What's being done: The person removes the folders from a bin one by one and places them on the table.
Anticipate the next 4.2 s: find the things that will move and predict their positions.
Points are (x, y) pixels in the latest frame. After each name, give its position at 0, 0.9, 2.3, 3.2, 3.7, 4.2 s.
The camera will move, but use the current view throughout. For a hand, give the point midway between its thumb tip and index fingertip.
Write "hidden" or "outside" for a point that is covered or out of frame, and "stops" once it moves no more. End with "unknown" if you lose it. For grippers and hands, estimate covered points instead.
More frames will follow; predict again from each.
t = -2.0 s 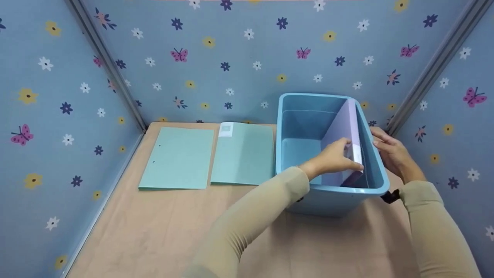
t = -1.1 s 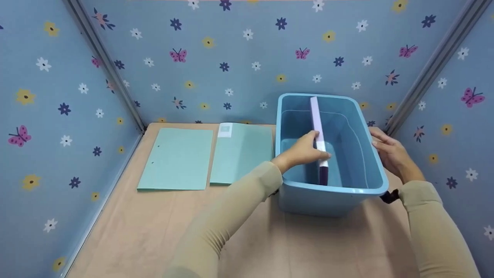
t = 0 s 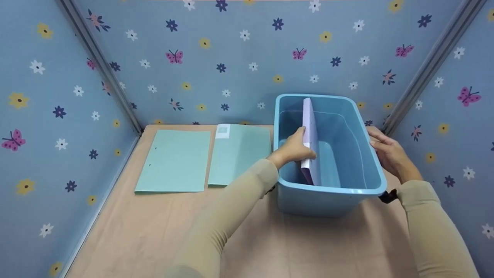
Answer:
purple folder: (312, 144) (314, 144) (317, 140) (314, 132) (311, 127) (306, 122)
left hand: (304, 137) (303, 135) (304, 130) (289, 118) (284, 114) (277, 110)

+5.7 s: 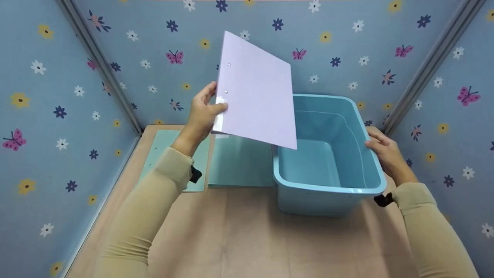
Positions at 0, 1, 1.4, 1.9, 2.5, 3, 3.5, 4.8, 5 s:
purple folder: (256, 93) (224, 88) (215, 103) (211, 125) (215, 156) (215, 183) (216, 196) (216, 205) (216, 205)
left hand: (217, 90) (181, 88) (175, 98) (175, 119) (182, 141) (187, 160) (187, 169) (196, 169) (198, 166)

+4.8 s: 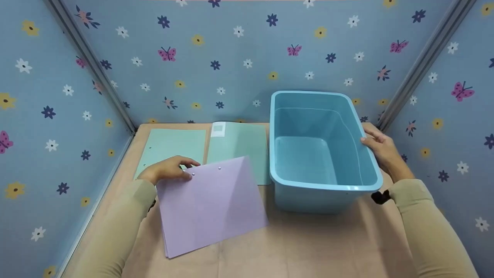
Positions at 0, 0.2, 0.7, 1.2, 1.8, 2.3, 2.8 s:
purple folder: (212, 205) (213, 204) (215, 203) (222, 212) (226, 223) stops
left hand: (191, 168) (193, 166) (199, 165) (207, 174) (212, 184) stops

